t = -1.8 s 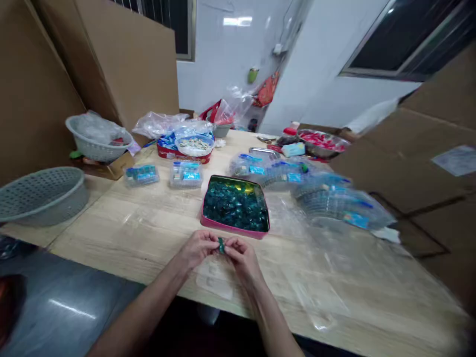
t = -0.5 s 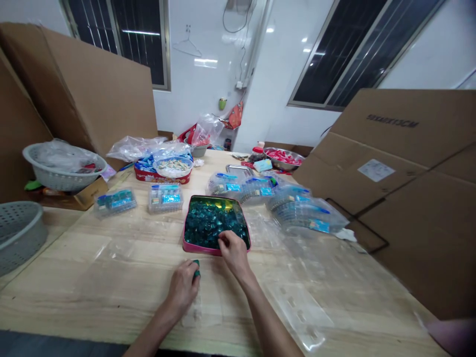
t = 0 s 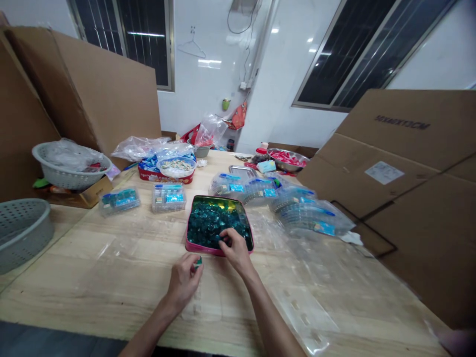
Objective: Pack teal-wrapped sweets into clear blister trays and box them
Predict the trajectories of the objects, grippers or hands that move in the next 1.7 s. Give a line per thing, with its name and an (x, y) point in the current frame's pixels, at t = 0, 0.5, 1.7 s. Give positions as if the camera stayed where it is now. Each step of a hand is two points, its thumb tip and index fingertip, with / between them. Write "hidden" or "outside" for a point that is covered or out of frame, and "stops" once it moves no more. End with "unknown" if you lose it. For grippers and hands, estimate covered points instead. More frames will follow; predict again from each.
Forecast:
teal-wrapped sweet: (222, 239) (213, 267) (196, 281)
left hand: (199, 265)/(203, 261) (208, 269)/(210, 273) (189, 281)/(195, 285)
right hand: (221, 241)/(219, 238) (212, 271)/(215, 267) (203, 280)/(202, 281)

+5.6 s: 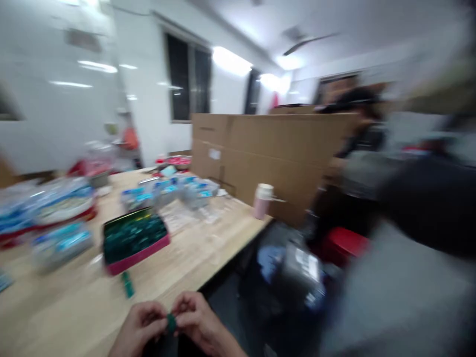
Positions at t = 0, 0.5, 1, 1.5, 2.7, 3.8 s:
teal-wrapped sweet: (171, 322) (122, 314) (130, 297) stops
teal-wrapped sweet: hidden hidden hidden hidden (129, 277) (126, 307)
left hand: (175, 324)/(166, 327) (119, 318)/(122, 318) (122, 307)/(131, 304) (129, 299)/(136, 297) (130, 280)/(129, 274) (124, 308)/(130, 309)
right hand: (172, 327)/(173, 313) (121, 312)/(128, 306) (137, 291)/(134, 295) (137, 265)/(135, 270) (132, 277)/(133, 273) (135, 291)/(133, 297)

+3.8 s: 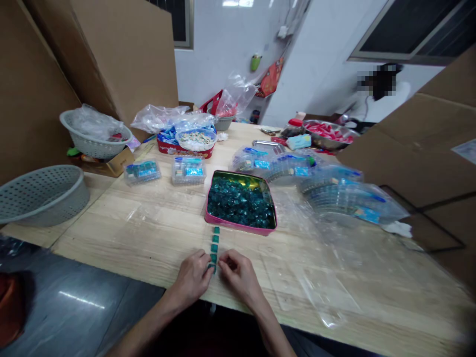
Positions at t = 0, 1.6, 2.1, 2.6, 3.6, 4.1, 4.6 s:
clear blister tray: (214, 255) (201, 215) (191, 164) (192, 166) (143, 165) stops
clear blister tray: (135, 220) (135, 220) (135, 220) (135, 220) (135, 220) (131, 229) (165, 256)
clear pack with blue label: (188, 169) (188, 169) (188, 169) (191, 169) (144, 168) (140, 170) (140, 170)
teal-wrapped sweet: (215, 239) (197, 215) (187, 162) hidden hidden hidden hidden
teal-wrapped sweet: (214, 248) (207, 215) (193, 162) hidden hidden hidden hidden
teal-wrapped sweet: (213, 257) (216, 215) (198, 160) hidden hidden hidden hidden
left hand: (210, 265)/(213, 269) (185, 215)/(187, 211) (178, 158)/(177, 157) (177, 162)/(177, 162) (127, 164)/(127, 167) (128, 217)/(130, 212) (152, 250)/(158, 240)
right hand: (223, 261)/(220, 265) (220, 214)/(220, 209) (202, 154)/(205, 158) (201, 162)/(203, 164) (154, 165)/(153, 161) (153, 229)/(145, 228) (187, 250)/(178, 246)

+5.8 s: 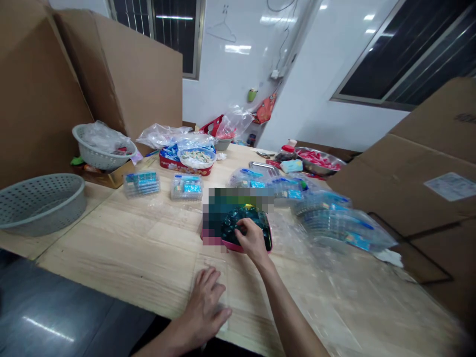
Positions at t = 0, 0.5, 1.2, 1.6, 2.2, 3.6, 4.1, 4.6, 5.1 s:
teal-wrapped sweet: (240, 228) (222, 262) (198, 262) (199, 261) (206, 257) stops
teal-wrapped sweet: hidden hidden hidden hidden (238, 221) (212, 271) (205, 262) stops
teal-wrapped sweet: hidden hidden hidden hidden hidden hidden (236, 225) (219, 247) (214, 270)
left hand: (225, 310)/(227, 295) (213, 282)/(216, 280) (209, 290)/(212, 295) (210, 290)/(212, 296) (215, 289)/(217, 291) (207, 268)/(211, 273) (208, 264)/(209, 267) (216, 251)/(218, 258) (212, 271)/(209, 274)
right hand: (237, 230)/(236, 227) (228, 260)/(227, 258) (214, 265)/(209, 266) (213, 264)/(209, 270) (240, 222)/(237, 219) (220, 267)/(215, 274) (239, 227)/(232, 225) (226, 250)/(219, 251) (216, 266)/(214, 265)

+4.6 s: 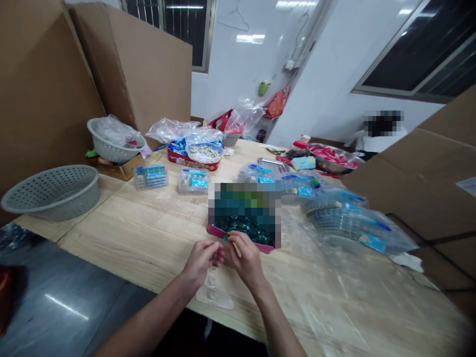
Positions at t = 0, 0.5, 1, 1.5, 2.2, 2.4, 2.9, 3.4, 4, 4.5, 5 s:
teal-wrapped sweet: (225, 239) (220, 261) (212, 262) (212, 257) (207, 259) stops
teal-wrapped sweet: hidden hidden hidden hidden hidden (233, 222) (215, 247) (215, 256) (208, 269) (201, 267) (201, 266)
left hand: (222, 242)/(223, 249) (218, 262)/(215, 264) (206, 266)/(210, 269) (210, 261)/(214, 261) (210, 256)/(212, 258) (214, 259)/(216, 262) (217, 251)/(216, 246) (216, 261)/(213, 254) (210, 270)/(208, 266) (197, 266)/(205, 268) (205, 273)/(210, 271)
right hand: (232, 243)/(225, 243) (221, 257)/(220, 256) (219, 265)/(215, 269) (220, 255)/(216, 260) (236, 227)/(235, 225) (235, 225)/(232, 222) (220, 250)/(220, 248) (216, 259)/(222, 257) (212, 267)/(215, 265) (213, 268)/(210, 268) (215, 270)/(209, 271)

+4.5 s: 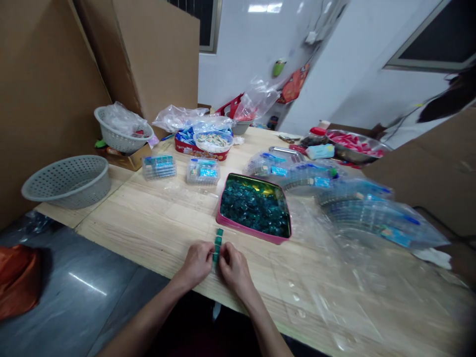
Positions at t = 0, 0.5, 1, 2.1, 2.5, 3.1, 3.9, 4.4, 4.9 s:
clear blister tray: (216, 259) (216, 259) (216, 259) (216, 259) (216, 259) (216, 259) (209, 264) (205, 263) (212, 178)
teal-wrapped sweet: (218, 240) (218, 240) (218, 240) (218, 240) (218, 240) (218, 240) (218, 240) (202, 256) (205, 177)
teal-wrapped sweet: (217, 249) (217, 249) (217, 249) (217, 249) (217, 249) (217, 249) (217, 249) (210, 261) (213, 175)
teal-wrapped sweet: (216, 258) (215, 256) (205, 263) (205, 263) (205, 263) (205, 263) (205, 263) (212, 269) (220, 166)
teal-wrapped sweet: hidden hidden (237, 204) (216, 265) (215, 264) (213, 264) hidden hidden hidden
left hand: (208, 255)/(216, 257) (215, 261)/(221, 259) (220, 259)/(222, 256) (210, 266)/(216, 266) (209, 266)/(213, 267) (207, 265)/(212, 272) (197, 256)/(203, 257) (201, 273)/(202, 250) (198, 177)/(198, 175)
right hand: (223, 257)/(220, 257) (226, 259)/(220, 260) (241, 208)/(234, 205) (220, 263)/(221, 266) (219, 260)/(218, 264) (218, 265)/(211, 268) (206, 296)/(202, 279) unknown

